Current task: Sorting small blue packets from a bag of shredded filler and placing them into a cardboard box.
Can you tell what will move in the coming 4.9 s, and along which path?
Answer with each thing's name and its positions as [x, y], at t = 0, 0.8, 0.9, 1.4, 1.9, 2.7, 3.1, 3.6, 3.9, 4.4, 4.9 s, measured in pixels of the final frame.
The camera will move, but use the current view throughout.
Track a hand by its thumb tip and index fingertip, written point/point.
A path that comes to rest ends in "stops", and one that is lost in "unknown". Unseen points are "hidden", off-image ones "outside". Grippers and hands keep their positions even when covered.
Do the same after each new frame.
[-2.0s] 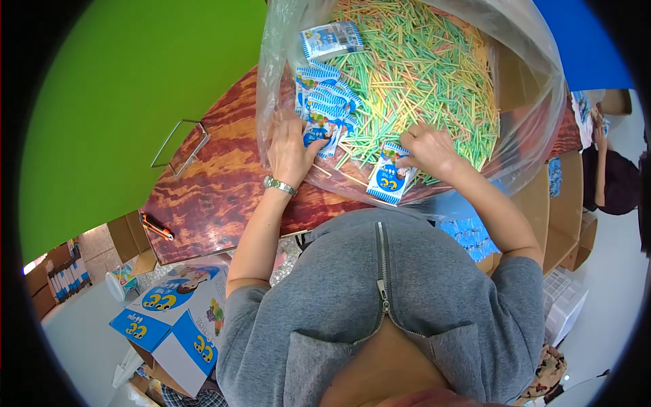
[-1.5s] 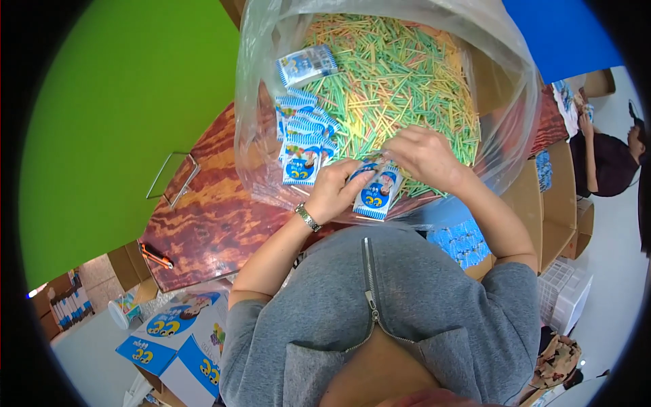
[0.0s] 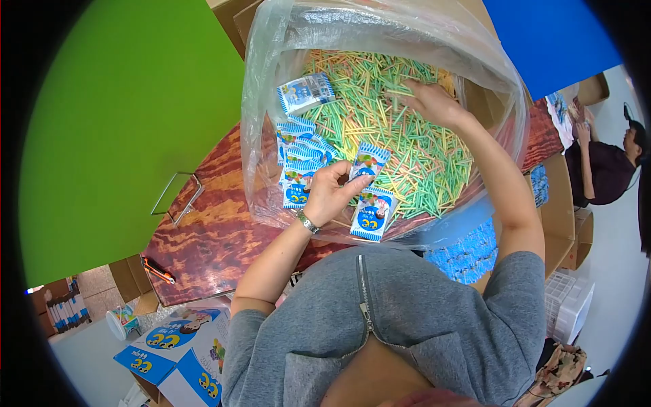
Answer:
small blue and white packet: [367, 166] [368, 131] [383, 149] [385, 146] [371, 131] [349, 147] [346, 147] [340, 147] [346, 153] [340, 153] [337, 151]
handful of colored sticks: [399, 95] [406, 125] [407, 105] [411, 100] [402, 148] [377, 132] [372, 137] [365, 138] [373, 134] [371, 136] [366, 140]
left hand: [364, 182]/[358, 182] [368, 132]/[375, 126] [384, 146]/[392, 138] [387, 150]/[394, 144] [375, 138]/[383, 136] [360, 152]/[346, 148] [356, 151]/[342, 149] [356, 151]/[339, 150] [356, 159]/[342, 155] [355, 157]/[340, 153] [352, 155]/[337, 152]
right hand: [402, 99]/[409, 93] [402, 107]/[393, 112] [398, 104]/[392, 108] [401, 110]/[394, 107] [390, 146]/[386, 153] [380, 143]/[365, 112] [388, 153]/[364, 118] [381, 152]/[359, 106] [383, 146]/[354, 108] [379, 149]/[351, 109] [376, 152]/[349, 110]

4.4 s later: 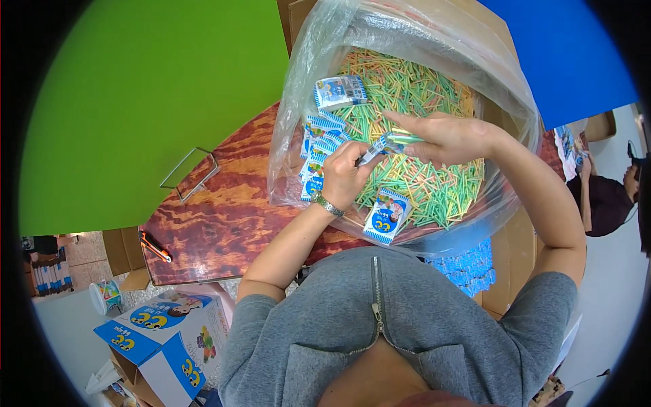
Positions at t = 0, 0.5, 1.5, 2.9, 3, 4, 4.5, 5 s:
bunch of blue and white packets: [322, 139] [322, 139] [322, 139] [322, 181] [321, 182] [306, 189] [304, 184] [307, 180]
left hand: [381, 158]/[368, 152] [379, 156]/[366, 150] [379, 161]/[374, 150] [321, 193]/[288, 145] [321, 195]/[289, 145] [322, 207]/[298, 163] [321, 206]/[291, 160] [320, 200]/[291, 158]
right hand: [410, 151]/[387, 112] [407, 154]/[387, 112] [408, 159]/[370, 101] [323, 159]/[315, 152] [320, 164]/[313, 157] [309, 192]/[307, 158] [311, 173]/[306, 146] [307, 167]/[305, 148]

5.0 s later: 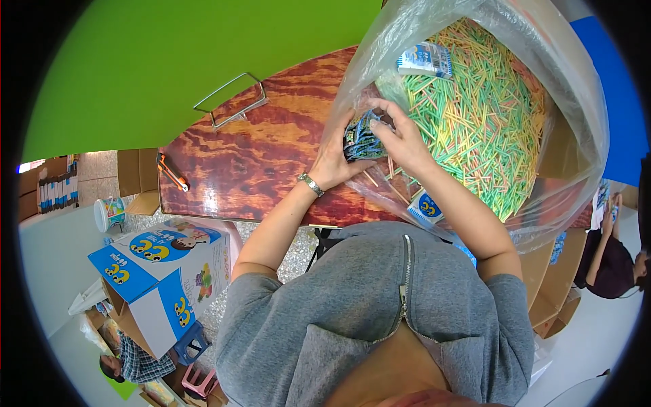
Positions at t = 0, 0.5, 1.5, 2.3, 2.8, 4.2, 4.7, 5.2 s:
bunch of blue and white packets: [365, 137] [368, 150] [519, 316] [426, 297] [428, 296] [426, 295] [429, 296] [435, 297]
left hand: [371, 163]/[354, 109] [369, 161]/[360, 119] [506, 285]/[553, 275] [498, 247]/[524, 237] [495, 251]/[521, 244] [491, 244]/[510, 238] [488, 249]/[508, 243] [486, 250]/[505, 244]
right hand: [371, 124]/[371, 103] [372, 169]/[356, 112] [498, 308]/[519, 307] [416, 298]/[429, 292] [412, 295]/[429, 290] [430, 298]/[431, 299] [427, 295]/[428, 294] [432, 297]/[435, 297]

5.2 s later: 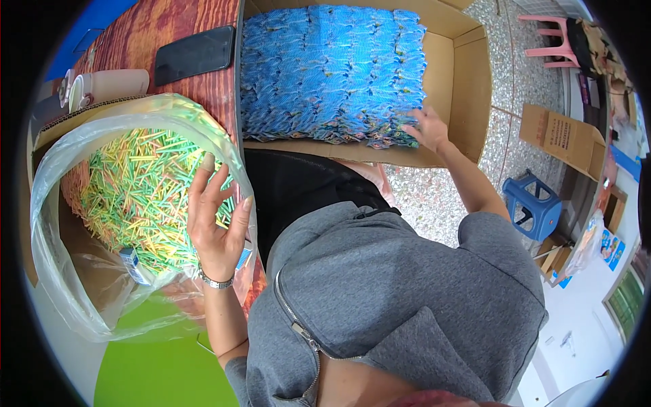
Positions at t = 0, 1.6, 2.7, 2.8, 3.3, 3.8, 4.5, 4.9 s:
small blue and white packet: [244, 258] [244, 258] [205, 259] [194, 259] [174, 259] [173, 253] [173, 251] [152, 268]
handful of colored sticks: hidden hidden hidden hidden hidden hidden [126, 139] [121, 209]
left hand: [244, 196]/[225, 166] [180, 228]/[149, 213] [203, 254]/[206, 243] [195, 257]/[202, 244] [194, 251]/[194, 251] [184, 257]/[187, 261] [187, 255]/[187, 257] [162, 264]/[157, 256]
right hand: [410, 123]/[412, 116] [436, 64]/[429, 63] [188, 258]/[182, 249] [180, 261]/[177, 248] [165, 264]/[160, 259] [118, 151]/[119, 122] [120, 154]/[123, 121] [122, 215]/[136, 209]

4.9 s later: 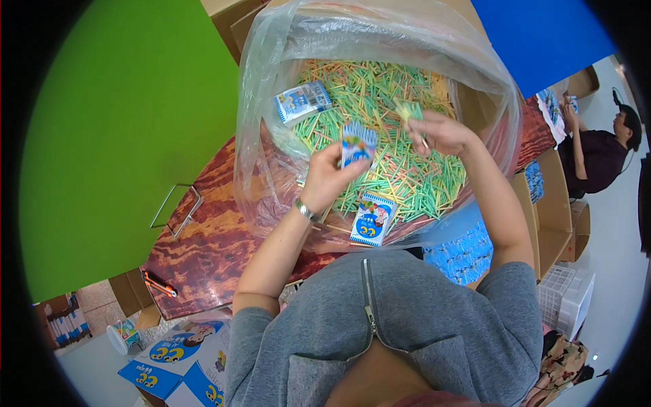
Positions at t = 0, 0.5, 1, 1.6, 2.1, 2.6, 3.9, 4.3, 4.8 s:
small blue and white packet: [357, 147] [357, 142] [344, 151] [349, 156] [353, 147] [344, 149] [323, 151] [334, 156] [313, 163]
handful of colored sticks: [412, 118] [402, 141] [429, 87] [412, 116] [410, 116] [371, 137] hidden hidden hidden
left hand: [365, 162]/[363, 152] [365, 157]/[361, 151] [347, 162]/[336, 163] [350, 169]/[340, 168] [356, 162]/[347, 160] [349, 159]/[337, 156] [332, 159]/[325, 155] [341, 167]/[331, 158] [327, 166]/[322, 155]
right hand: [411, 120]/[407, 133] [395, 148]/[393, 158] [424, 90]/[429, 70] [409, 122]/[415, 114] [409, 126]/[409, 123] [379, 146]/[390, 132] [383, 152]/[381, 150] [347, 132]/[342, 110] [328, 154]/[312, 142]

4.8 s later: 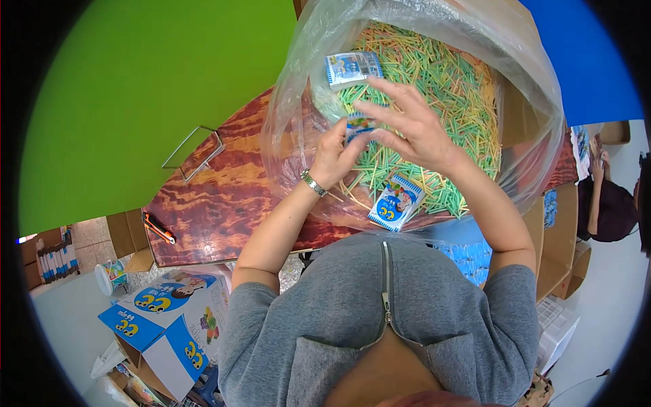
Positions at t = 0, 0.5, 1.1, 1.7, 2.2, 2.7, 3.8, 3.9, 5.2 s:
small blue and white packet: [359, 128] [337, 122] stops
small blue and white packet: [396, 201] [395, 196] [412, 164] [409, 151] [403, 148] [401, 146] [395, 99] [393, 102] [400, 123]
handful of colored sticks: hidden hidden hidden hidden hidden [450, 80] [437, 125] [439, 124] [440, 89]
left hand: [367, 137]/[363, 124] [336, 125]/[331, 121] [400, 167]/[402, 167] [403, 164]/[393, 162] [400, 163]/[385, 164] [394, 161]/[389, 160] [402, 106]/[399, 111] [397, 112]/[391, 117] [391, 138]/[381, 133]
right hand: [377, 123]/[366, 105] [405, 185]/[413, 175] [413, 150]/[417, 143] [417, 145]/[413, 133] [464, 75]/[457, 64] [455, 66]/[450, 52] [429, 132]/[425, 142] [432, 131]/[428, 142] [442, 103]/[448, 113]

